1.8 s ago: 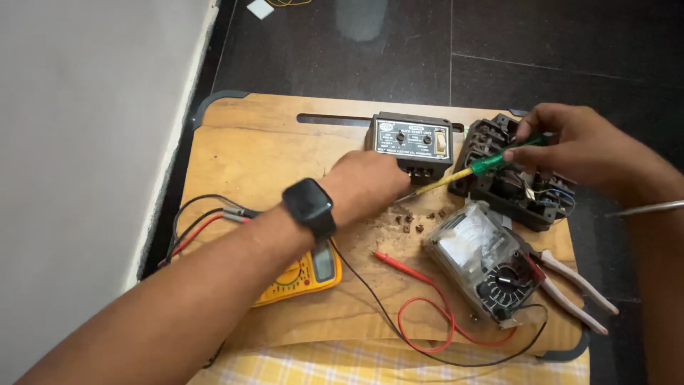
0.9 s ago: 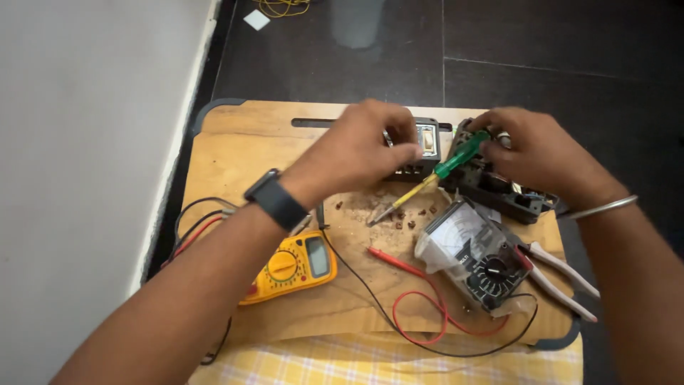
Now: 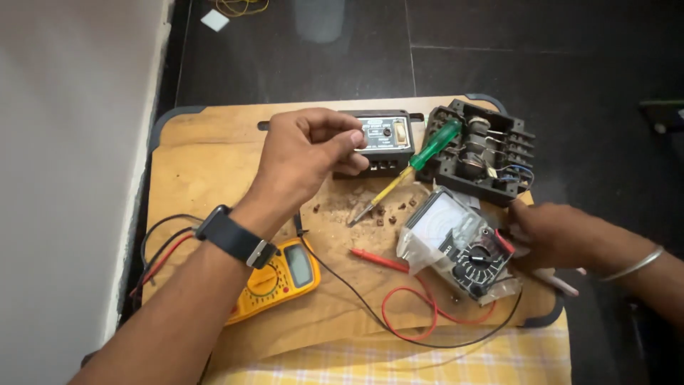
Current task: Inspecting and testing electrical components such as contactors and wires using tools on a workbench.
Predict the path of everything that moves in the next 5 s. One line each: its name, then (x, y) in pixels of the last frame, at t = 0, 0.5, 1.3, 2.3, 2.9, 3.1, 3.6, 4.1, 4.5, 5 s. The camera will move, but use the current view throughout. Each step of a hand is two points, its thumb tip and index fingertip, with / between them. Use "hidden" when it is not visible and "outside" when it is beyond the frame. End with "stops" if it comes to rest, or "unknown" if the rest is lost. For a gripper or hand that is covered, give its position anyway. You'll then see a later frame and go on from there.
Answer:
pink-handled pliers: (517, 245) (581, 195) (421, 119) (428, 114) (429, 123) (429, 124) (430, 125) (444, 125) (427, 135) (413, 149)
small copper contact piece: hidden hidden (369, 107) (372, 104) (371, 105) (364, 101) (360, 117) (338, 88) (372, 97) (372, 107)
left hand: (358, 137)/(362, 128) (354, 127)/(360, 115) (357, 113)/(359, 101) (362, 114)/(367, 100) (363, 120)/(367, 104) (350, 99)/(364, 107) (349, 117)/(358, 125) (334, 93)/(341, 98) (362, 108)/(370, 105) (364, 116)/(372, 117)
right hand: (511, 269)/(514, 223) (568, 218)/(591, 215) (430, 150)/(433, 106) (442, 143)/(452, 111) (435, 147)/(453, 117) (441, 151)/(456, 127) (456, 141)/(464, 122) (457, 151)/(467, 125) (426, 162)/(435, 147) (410, 179)/(416, 166)

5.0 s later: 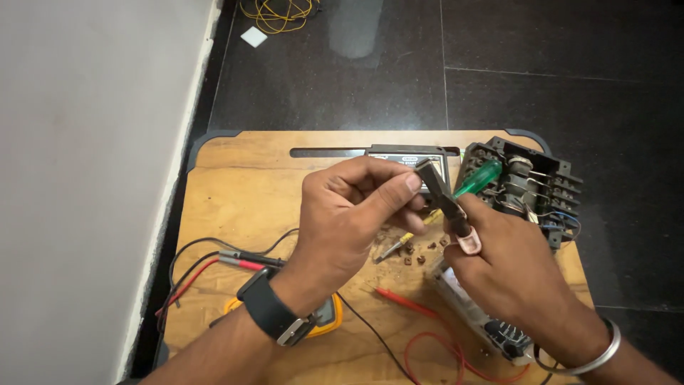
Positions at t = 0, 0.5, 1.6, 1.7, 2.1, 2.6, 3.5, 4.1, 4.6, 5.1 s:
pink-handled pliers: (463, 229) (447, 237) (455, 234) (465, 236) (393, 285) (397, 311) (433, 210) (435, 217) (425, 236) (404, 231)
small copper contact piece: (417, 172) hidden hidden hidden (374, 185) (436, 220) hidden hidden hidden hidden
left hand: (407, 184)/(416, 182) (394, 161)/(398, 170) (381, 159)/(388, 163) (377, 165)/(389, 169) (364, 188)/(376, 191) (423, 215)/(430, 226) (377, 171)/(398, 224) (426, 213)/(402, 200) (418, 220)/(436, 189) (441, 218)/(438, 196)
right hand: (449, 242)/(457, 227) (444, 274)/(449, 269) (448, 284)/(441, 245) (448, 281)/(439, 226) (377, 299)/(404, 213) (448, 229)/(435, 212) (457, 220)/(435, 231) (465, 233)/(429, 256) (443, 242)/(423, 252) (476, 186)/(473, 173)

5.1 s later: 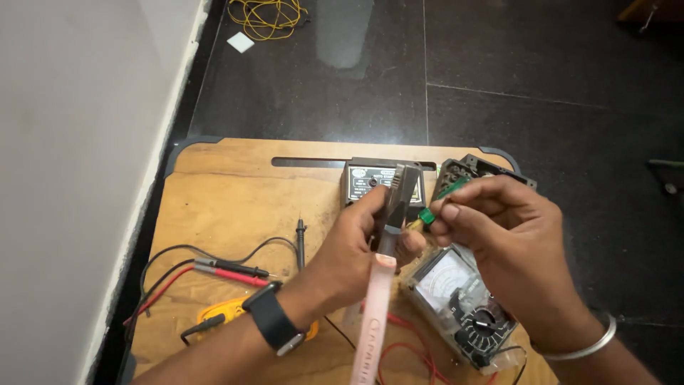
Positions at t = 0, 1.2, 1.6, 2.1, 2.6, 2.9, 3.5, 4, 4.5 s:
pink-handled pliers: (387, 250) (389, 280) (392, 287) (393, 286) (395, 283) (393, 280) (399, 281) (403, 280) (411, 282)
left hand: (423, 240)/(420, 217) (414, 260)/(399, 232) (412, 259)/(407, 230) (411, 263)/(402, 230) (415, 262)/(401, 224) (416, 262)/(399, 232) (419, 265)/(401, 236) (428, 288)/(396, 240) (412, 259)/(396, 239)
right hand: (455, 209)/(453, 196) (448, 218)/(446, 213) (457, 210)/(454, 210) (464, 207)/(460, 204) (456, 219)/(454, 221) (457, 213)/(451, 216) (456, 216)/(454, 214) stops

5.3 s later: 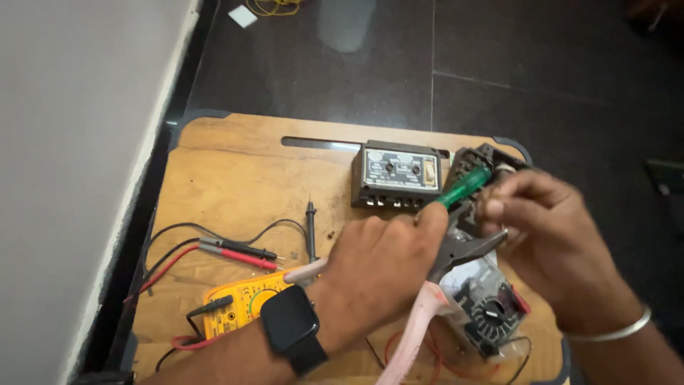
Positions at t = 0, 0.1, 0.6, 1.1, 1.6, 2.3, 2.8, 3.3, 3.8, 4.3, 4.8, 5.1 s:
pink-handled pliers: (432, 275) (434, 276) (412, 287) (410, 297) (421, 291) (423, 269) (420, 270) (423, 268) (420, 261) (419, 251) (423, 266) (427, 263)
small copper contact piece: hidden hidden (511, 221) (513, 236) (478, 215) hidden hidden hidden hidden hidden hidden hidden
left hand: (438, 250)/(422, 228) (446, 269)/(426, 227) (443, 255)/(429, 223) (440, 259)/(430, 232) (445, 253)/(426, 234) (445, 269)/(427, 221) (442, 271)/(420, 224) (444, 267)/(426, 227) (439, 252)/(415, 216) (436, 250)/(414, 211) (436, 246)/(424, 216) (431, 222)/(422, 210)
right hand: (494, 200)/(493, 197) (500, 211)/(505, 197) (532, 222)/(532, 223) (519, 231)/(520, 230) (488, 222)/(486, 211) (477, 210)/(468, 199) (470, 217)/(464, 201) (479, 208)/(465, 194) (475, 199)/(463, 185) (469, 190)/(459, 176) (469, 201)/(468, 188) (479, 184)/(473, 180)

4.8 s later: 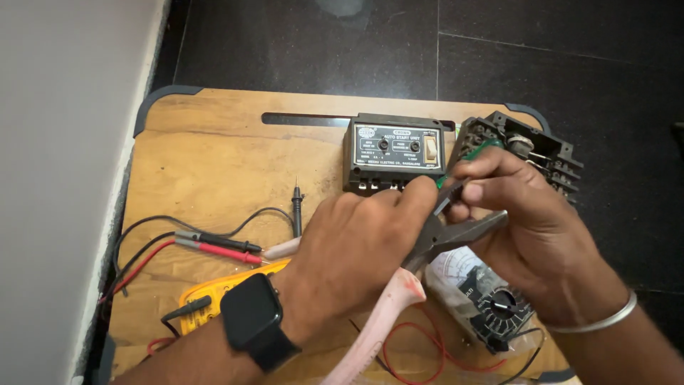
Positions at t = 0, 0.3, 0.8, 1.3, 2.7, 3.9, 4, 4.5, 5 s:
pink-handled pliers: (411, 263) (417, 259) (404, 255) (408, 261) (394, 265) (380, 259) (378, 255) (377, 259) (379, 266)
small copper contact piece: hidden hidden hidden hidden hidden (507, 170) (499, 174) (489, 182) (479, 190)
left hand: (427, 240)/(411, 207) (421, 212)/(410, 200) (409, 215)/(400, 197) (411, 213)/(406, 203) (411, 219)/(399, 203) (396, 222)/(389, 200) (387, 211)/(387, 193) (402, 224)/(385, 202) (408, 229)/(394, 203)
right hand: (464, 188)/(463, 172) (477, 167)/(470, 163) (468, 185)/(464, 189) (469, 182)/(474, 192) (507, 161)/(505, 163) (519, 169)/(517, 172) (511, 177)/(513, 177) (479, 188)/(476, 164) (486, 194)/(484, 179)

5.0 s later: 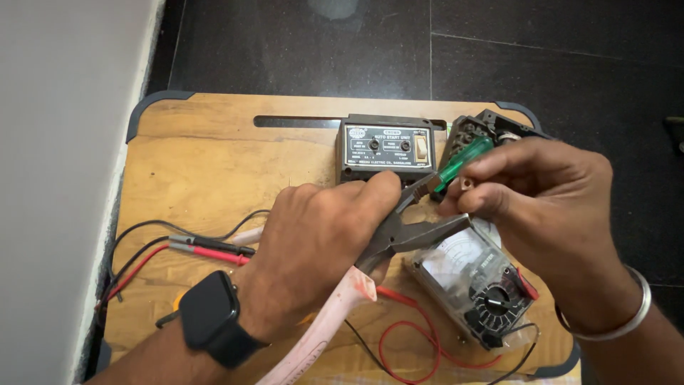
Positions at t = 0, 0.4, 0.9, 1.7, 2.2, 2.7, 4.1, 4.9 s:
pink-handled pliers: (366, 262) (367, 266) (376, 259) (390, 264) (402, 267) (380, 253) (388, 250) (388, 262)
small copper contact piece: (466, 184) (460, 184) (438, 176) hidden hidden hidden hidden hidden
left hand: (394, 225)/(380, 199) (387, 216)/(380, 205) (403, 235)/(380, 198) (398, 219)/(387, 201) (414, 224)/(391, 207) (402, 243)/(380, 199) (429, 237)/(379, 193) (409, 239)/(390, 195)
right hand: (473, 188)/(470, 172) (466, 178)/(458, 174) (451, 175)/(447, 162) (444, 178)/(428, 171) (460, 146)/(438, 162) (442, 161)/(434, 159) (458, 160)/(422, 156) (451, 170)/(415, 181)

